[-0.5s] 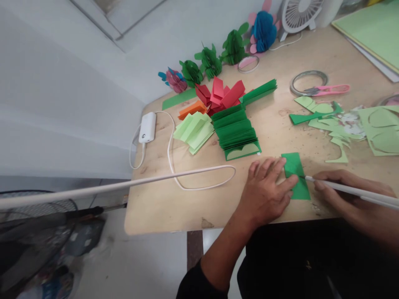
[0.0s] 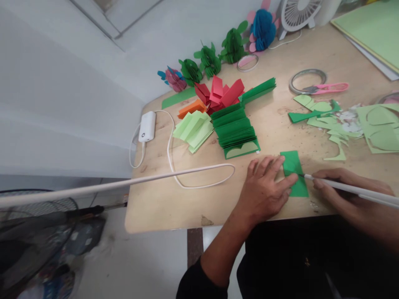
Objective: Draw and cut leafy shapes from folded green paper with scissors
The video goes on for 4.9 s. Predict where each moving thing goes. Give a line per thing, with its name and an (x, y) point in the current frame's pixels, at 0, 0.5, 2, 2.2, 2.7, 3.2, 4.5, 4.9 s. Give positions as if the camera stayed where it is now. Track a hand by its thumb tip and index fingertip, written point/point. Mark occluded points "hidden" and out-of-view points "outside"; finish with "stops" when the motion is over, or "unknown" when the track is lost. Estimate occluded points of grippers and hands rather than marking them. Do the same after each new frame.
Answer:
white pen: (352, 189) (353, 192) (358, 199) (359, 199) (360, 202) (360, 203) (350, 212) (351, 213)
right hand: (316, 182)/(315, 181) (318, 184)/(317, 183) (322, 190)/(320, 187) (324, 191)/(321, 188) (325, 193)/(322, 189) (327, 194)/(322, 189) (311, 203)/(306, 201) (311, 202)/(306, 200)

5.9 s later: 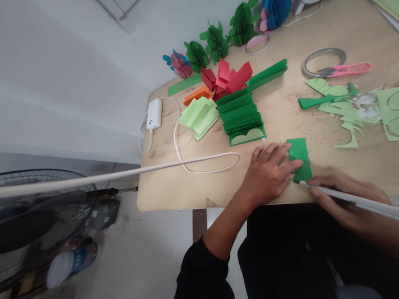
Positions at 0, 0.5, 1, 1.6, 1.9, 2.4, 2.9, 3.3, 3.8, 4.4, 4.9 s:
white pen: (350, 198) (351, 198) (354, 198) (357, 198) (359, 199) (362, 197) (363, 197) (363, 197) (365, 197) (369, 196) (371, 195)
right hand: (312, 189)/(307, 186) (314, 189)/(310, 187) (317, 189)/(312, 187) (320, 188)/(316, 187) (321, 188)/(316, 186) (322, 186)/(318, 185) (324, 187)/(321, 186) (325, 187)/(321, 186) (328, 186)/(323, 185) (331, 185)/(326, 183) (331, 184)/(328, 182)

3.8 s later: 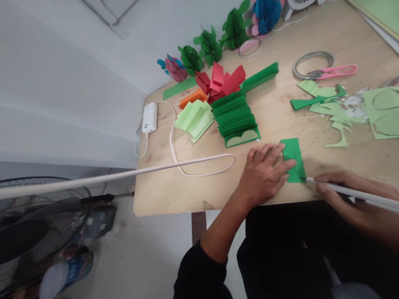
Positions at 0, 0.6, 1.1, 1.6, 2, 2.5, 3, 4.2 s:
white pen: (355, 194) (358, 193) (360, 192) (362, 191) (364, 190) (364, 190) (364, 188) (363, 187)
right hand: (320, 185)/(316, 184) (322, 183)/(319, 182) (323, 183)/(320, 180) (323, 180)/(321, 179) (323, 178)/(320, 178) (325, 178)/(321, 177) (322, 175)/(319, 176) (325, 177)/(319, 170)

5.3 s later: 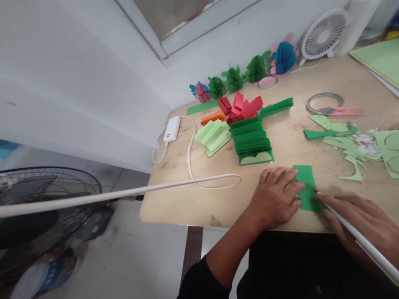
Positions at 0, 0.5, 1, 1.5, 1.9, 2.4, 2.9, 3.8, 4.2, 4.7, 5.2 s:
white pen: (358, 235) (355, 232) (352, 234) (352, 234) (351, 232) (356, 211) (345, 186) (341, 201) stops
right hand: (327, 212)/(318, 193) (325, 212)/(318, 191) (323, 209)/(312, 192) (323, 209)/(313, 192) (324, 209)/(313, 191) (330, 204)/(316, 189) (312, 180)/(309, 178) (314, 190)/(302, 177) stops

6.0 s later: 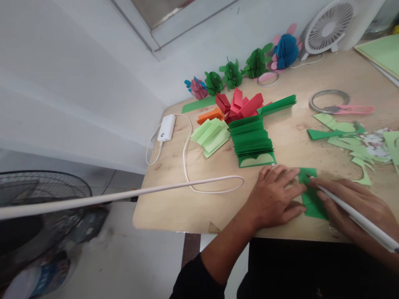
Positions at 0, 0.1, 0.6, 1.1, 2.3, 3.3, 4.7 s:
white pen: (353, 213) (353, 213) (350, 214) (347, 213) (346, 215) (347, 215) (348, 196)
right hand: (319, 196)/(308, 181) (320, 195)/(308, 181) (320, 196)/(308, 178) (317, 195)/(305, 178) (320, 196)/(306, 179) (320, 194)/(306, 181) (316, 188)/(311, 183)

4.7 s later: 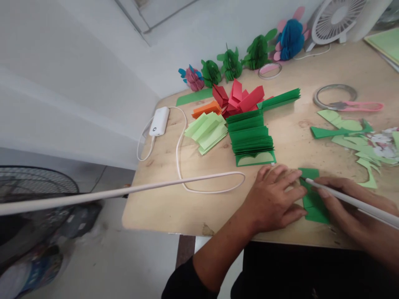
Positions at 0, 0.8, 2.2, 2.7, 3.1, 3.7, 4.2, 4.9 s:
white pen: (357, 203) (357, 210) (363, 218) (363, 218) (362, 217) (361, 215) (358, 210) (355, 207)
right hand: (321, 192)/(314, 185) (319, 194)/(312, 187) (325, 202)/(317, 193) (325, 202)/(317, 194) (325, 202)/(316, 194) (328, 203)/(319, 196) (329, 200)/(321, 195) (330, 204)/(322, 196)

